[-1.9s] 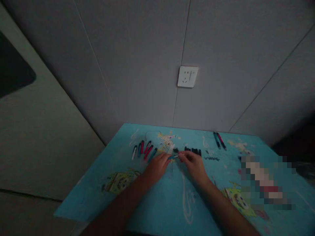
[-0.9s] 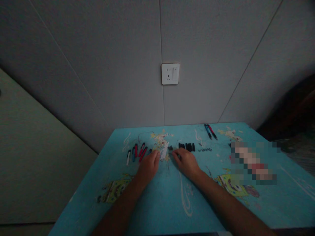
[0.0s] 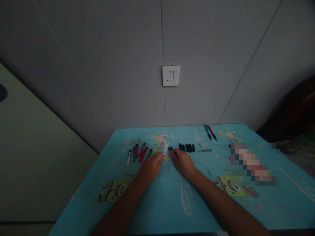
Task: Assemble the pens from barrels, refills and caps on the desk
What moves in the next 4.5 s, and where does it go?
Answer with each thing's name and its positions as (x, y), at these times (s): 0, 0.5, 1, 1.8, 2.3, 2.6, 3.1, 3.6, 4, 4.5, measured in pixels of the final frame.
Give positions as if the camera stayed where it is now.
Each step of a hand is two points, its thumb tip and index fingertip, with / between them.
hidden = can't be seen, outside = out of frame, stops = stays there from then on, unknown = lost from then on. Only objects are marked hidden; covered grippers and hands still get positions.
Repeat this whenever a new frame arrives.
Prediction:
black pen grip: (180, 146) (180, 146) (180, 146) (180, 146) (181, 147) (178, 147) (176, 148) (172, 150) (171, 151) (167, 159)
left hand: (163, 158)/(165, 157) (163, 159)/(165, 159) (165, 160)/(166, 162) (161, 156)/(163, 157) (163, 157)/(164, 157) (163, 157)/(164, 157) (163, 157)/(164, 157) (163, 158)/(165, 158) (163, 158)/(165, 158) (168, 164)/(167, 158)
right hand: (173, 154)/(172, 156) (174, 153)/(170, 153) (171, 156)/(168, 154) (182, 148)/(182, 148) (181, 149)/(183, 148) (183, 148)/(184, 149) (180, 150)/(181, 151) (176, 152)/(175, 150) (177, 151)/(175, 150) (172, 159)/(170, 155)

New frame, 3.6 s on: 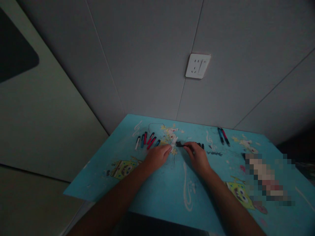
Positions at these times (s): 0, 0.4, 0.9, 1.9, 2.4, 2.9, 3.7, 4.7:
black pen grip: (181, 146) (181, 146) (175, 152) (175, 152) (175, 155) (175, 154) (174, 158) (176, 150)
left hand: (171, 150)/(172, 151) (171, 151)/(172, 152) (175, 158)/(175, 152) (174, 156)/(175, 152) (174, 159)/(175, 152) (175, 160)/(176, 153) (173, 161)/(169, 159) (172, 154)/(175, 150)
right hand: (186, 148)/(184, 146) (186, 148)/(184, 145) (180, 154)/(178, 149) (180, 154)/(178, 154) (179, 154)/(179, 158) (180, 155)/(179, 156) (177, 160)/(179, 164) (198, 148)/(197, 146)

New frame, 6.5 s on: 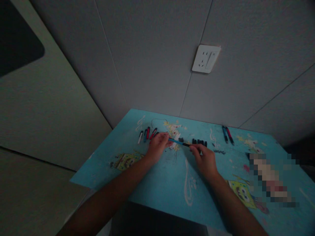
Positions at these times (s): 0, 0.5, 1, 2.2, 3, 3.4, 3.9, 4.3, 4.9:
blue pen barrel: (174, 141) (168, 141) (166, 139) (170, 141) (173, 143) (173, 143) (174, 145) (174, 144) (174, 142)
black pen grip: (186, 144) (177, 147) (175, 145) (172, 151) (174, 157) stops
silver pen tip: (191, 146) (182, 150) (182, 149) (174, 157) (174, 164) (172, 165) hidden hidden hidden
left hand: (168, 136)/(169, 135) (166, 134)/(162, 130) (162, 131)/(159, 129) (170, 137)/(166, 127) (175, 143)/(171, 129) (175, 143)/(173, 131) (175, 144)/(173, 132) (176, 144)/(174, 132) (175, 145)/(171, 129)
right hand: (191, 147)/(190, 148) (183, 151)/(182, 154) (182, 152)/(182, 151) (178, 156)/(178, 159) (182, 153)/(181, 158) (179, 157)/(178, 159) (172, 163)/(173, 163) (171, 163)/(171, 163) (174, 160)/(172, 165)

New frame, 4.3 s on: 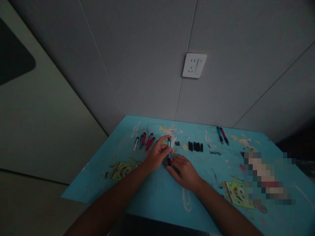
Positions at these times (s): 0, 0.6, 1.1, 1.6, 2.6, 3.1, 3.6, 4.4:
blue pen barrel: (169, 149) (170, 147) (169, 148) (188, 132) (227, 133) (229, 131) (227, 134) (227, 134)
black pen grip: (169, 162) (170, 161) (171, 159) (195, 139) hidden hidden (230, 140) (230, 140)
left hand: (171, 148)/(169, 137) (171, 149)/(166, 134) (169, 148)/(166, 137) (162, 143)/(163, 138) (166, 150)/(169, 148) (166, 150)/(169, 148) (167, 152)/(169, 150) (165, 152)/(166, 152)
right hand: (168, 169)/(168, 168) (170, 166)/(169, 170) (170, 165)/(169, 169) (197, 144)/(194, 142) (233, 142)/(233, 145) (223, 136)/(222, 137) (197, 149)/(194, 148) (189, 152)/(186, 152)

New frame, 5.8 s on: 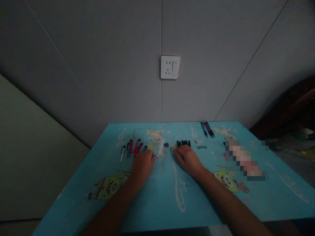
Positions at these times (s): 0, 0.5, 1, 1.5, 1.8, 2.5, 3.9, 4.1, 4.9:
white pen refill: hidden (161, 148) (161, 148) (170, 153) (171, 153) (177, 149) (178, 149) (176, 149) (166, 155)
blue pen barrel: (145, 149) (145, 149) (145, 149) (145, 149) (145, 149) (145, 149) (149, 145) (148, 148) (153, 149)
left hand: (154, 156)/(152, 158) (154, 156)/(152, 158) (153, 155)/(152, 157) (163, 158)/(164, 160) (165, 159)/(165, 161) (141, 146)/(139, 142) (151, 148)/(151, 143) (153, 149)/(153, 141) (150, 145)/(147, 141)
right hand: (176, 153)/(175, 154) (176, 153)/(174, 154) (176, 153)/(175, 155) (172, 156)/(168, 155) (171, 157)/(167, 157) (176, 154)/(174, 154) (175, 154)/(174, 156) (175, 155)/(174, 156) (172, 159)/(169, 160)

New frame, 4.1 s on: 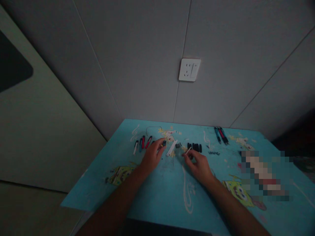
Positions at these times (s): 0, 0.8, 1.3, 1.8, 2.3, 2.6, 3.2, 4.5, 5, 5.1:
white pen refill: (188, 151) (177, 155) (184, 154) (183, 152) (183, 154) (182, 157) (182, 154) (180, 153) stops
blue pen barrel: (162, 145) (166, 146) (176, 153) (175, 151) (175, 153) (175, 154) (175, 153) (159, 138) (155, 143) (162, 148)
left hand: (165, 147)/(165, 140) (163, 143)/(159, 139) (172, 154)/(171, 151) (171, 152)/(170, 149) (171, 155)/(171, 153) (172, 157)/(172, 154) (171, 155)/(170, 153) (157, 140)/(154, 138) (160, 144)/(159, 143) (166, 149)/(166, 147)
right hand: (186, 156)/(185, 158) (183, 160)/(179, 160) (185, 156)/(184, 151) (187, 154)/(185, 154) (187, 155)/(184, 157) (184, 158)/(182, 160) (186, 156)/(183, 156) (187, 156)/(186, 158) (187, 152)/(186, 152) (187, 144)/(185, 142)

